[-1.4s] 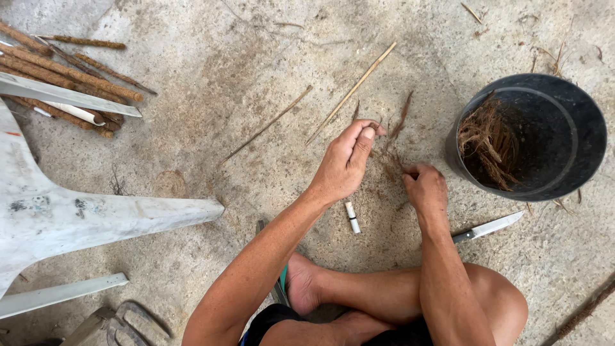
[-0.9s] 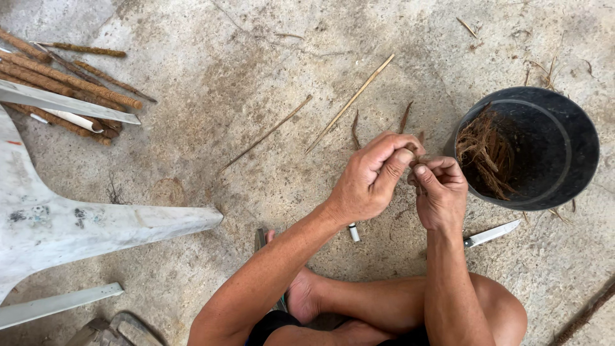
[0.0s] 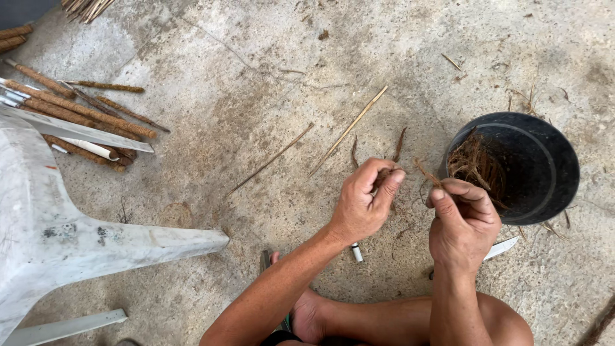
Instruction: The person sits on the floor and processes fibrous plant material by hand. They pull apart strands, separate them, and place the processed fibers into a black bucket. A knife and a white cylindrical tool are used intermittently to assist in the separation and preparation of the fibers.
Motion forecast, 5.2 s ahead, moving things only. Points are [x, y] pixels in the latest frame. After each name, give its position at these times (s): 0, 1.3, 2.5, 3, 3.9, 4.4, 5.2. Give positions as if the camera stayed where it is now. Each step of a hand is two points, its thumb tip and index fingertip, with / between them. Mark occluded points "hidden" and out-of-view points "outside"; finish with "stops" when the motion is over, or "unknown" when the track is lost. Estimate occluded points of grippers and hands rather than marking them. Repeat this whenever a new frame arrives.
small tuft of brown fiber: [428, 174] [407, 179] [400, 160] [400, 170] [400, 174] [401, 176] [401, 179]
left hand: [399, 179]/[397, 177] [389, 169]/[390, 170] [393, 183]/[397, 174] [396, 187]/[397, 185] [403, 193]/[403, 193] [405, 194]/[404, 196] [407, 201]/[398, 194]
right hand: [440, 194]/[450, 189] [421, 200]/[425, 189] [414, 182]/[421, 165] [411, 191]/[418, 172] [416, 196]/[419, 183] [416, 197]/[420, 185] [419, 211]/[416, 192]

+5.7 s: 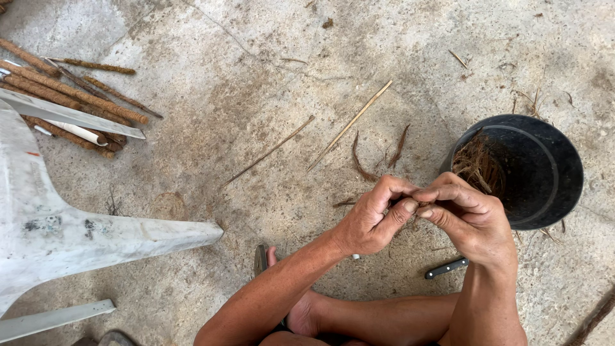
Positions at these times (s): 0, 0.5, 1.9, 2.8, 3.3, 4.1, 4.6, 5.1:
thin stick with fiber-wrapped tip: hidden hidden hidden hidden hidden [357, 193] [342, 192] hidden
small tuft of brown fiber: [412, 197] hidden [397, 180] [401, 178] [383, 196] hidden hidden hidden
left hand: [412, 206]/[415, 196] [404, 194]/[408, 192] [385, 183]/[383, 185] [392, 194]/[399, 164] [383, 205]/[390, 184] [361, 196]/[369, 182] [337, 182]/[350, 167] [357, 190]/[370, 173]
right hand: [426, 214]/[422, 200] [414, 201]/[415, 187] [403, 189]/[401, 176] [403, 183]/[417, 159] [384, 202]/[404, 183] [354, 207]/[367, 195] [349, 201]/[363, 178] [355, 202]/[365, 185]

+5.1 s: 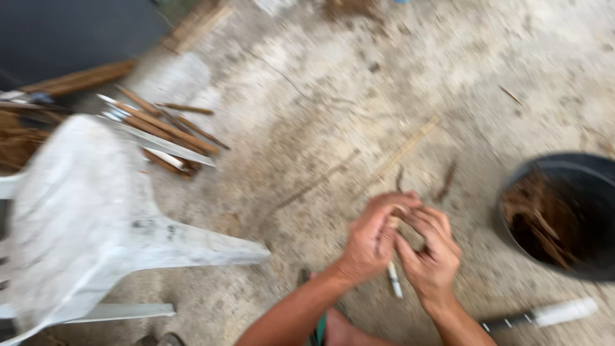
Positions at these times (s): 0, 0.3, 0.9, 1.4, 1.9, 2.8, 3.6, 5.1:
left hand: [396, 216]/[410, 201] [400, 211]/[411, 200] [413, 189]/[427, 195] [415, 187]/[427, 190] [412, 192]/[424, 186] [417, 185]/[426, 190] [409, 173]/[417, 170] [455, 187]/[465, 164]
right hand: [395, 230]/[404, 213] [408, 222]/[413, 210] [408, 185]/[410, 176] [412, 183]/[415, 175] [425, 183]/[430, 174] [422, 182]/[424, 171] [426, 193]/[427, 184] [461, 186]/[451, 173]

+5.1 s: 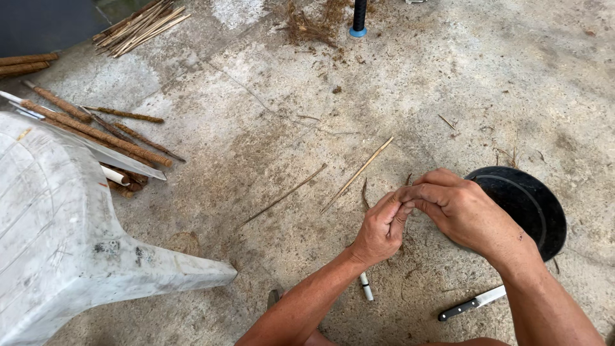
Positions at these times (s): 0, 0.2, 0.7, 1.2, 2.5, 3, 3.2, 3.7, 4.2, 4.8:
white tube spool with black thread: [366, 285] [366, 285] [366, 285] [366, 285] [366, 285] [366, 285] [366, 285] [366, 285] [366, 285] [379, 268]
left hand: [410, 209]/[416, 189] [399, 208]/[405, 197] [401, 210]/[403, 208] [400, 201]/[398, 198] [406, 207]/[405, 208] [406, 207]/[406, 211] [409, 208]/[407, 214] [414, 207]/[408, 215] [405, 198]/[414, 186] [391, 183]/[400, 183]
right hand: [416, 209]/[407, 197] [419, 210]/[410, 199] [416, 213]/[408, 204] [408, 204]/[405, 189] [417, 209]/[413, 198] [415, 214]/[413, 203] [417, 215]/[416, 204] [424, 213]/[421, 203] [417, 231]/[417, 235] [379, 282]/[379, 269]

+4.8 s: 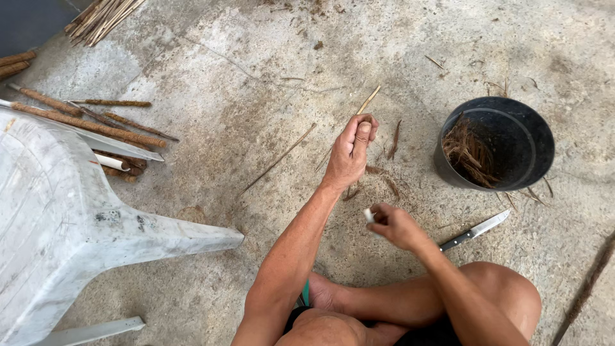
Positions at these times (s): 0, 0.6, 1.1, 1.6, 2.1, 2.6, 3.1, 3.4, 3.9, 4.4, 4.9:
white tube spool with black thread: [370, 215] [499, 176] [590, 92] outside outside outside [559, 192] [550, 166] [530, 185] [454, 266] [434, 292]
thin stick with fiber-wrapped tip: hidden [375, 208] [415, 220] [418, 230] [391, 223] [383, 200] [375, 180] [384, 185] [364, 192] [354, 186] [355, 177]
left hand: [367, 126]/[378, 126] [441, 115]/[452, 120] [504, 99]/[524, 124] [494, 143]/[506, 167] [474, 157]/[488, 169] [471, 176]/[479, 176] [470, 215]/[484, 211] [470, 228]/[492, 217] [453, 207]/[458, 200] [436, 180]/[431, 178] [428, 187]/[430, 194]
right hand: [371, 228]/[371, 217] [504, 181]/[487, 161] [600, 104]/[583, 55] outside outside outside [537, 222]/[550, 209] [521, 178]/[538, 164] [493, 184]/[511, 207] [432, 246]/[446, 268] [435, 275]/[441, 281]

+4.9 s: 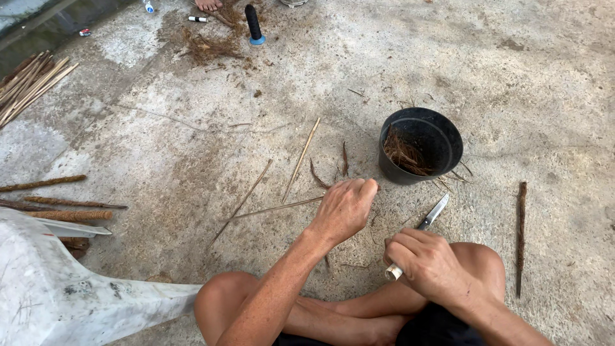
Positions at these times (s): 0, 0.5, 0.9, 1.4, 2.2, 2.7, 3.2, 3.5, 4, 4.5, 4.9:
white tube spool with black thread: [396, 270] [415, 176] [409, 220] [399, 264] [414, 195] [401, 245] [411, 232] [422, 203] [399, 251] [381, 282] [409, 203]
thin stick with fiber-wrapped tip: [303, 202] [316, 213] [297, 216] [294, 215] [308, 221] [294, 225] [299, 220] [306, 223] [309, 230] [290, 224] [297, 228]
left hand: [363, 193]/[366, 197] [381, 222]/[377, 227] [365, 204]/[360, 205] [358, 205]/[358, 212] [381, 237]/[374, 237] [367, 211]/[361, 213] [365, 224]/[376, 228] [378, 230]/[368, 234] [373, 222]/[367, 223] [351, 213]/[362, 217] [367, 238]/[371, 243]
right hand: [392, 258]/[398, 259] [395, 177]/[419, 183] [386, 216]/[399, 234] [385, 245]/[400, 259] [389, 204]/[411, 212] [378, 241]/[390, 255] [396, 219]/[406, 226] [393, 212]/[410, 220] [378, 240]/[385, 249] [386, 266]/[382, 268] [386, 201]/[405, 207]

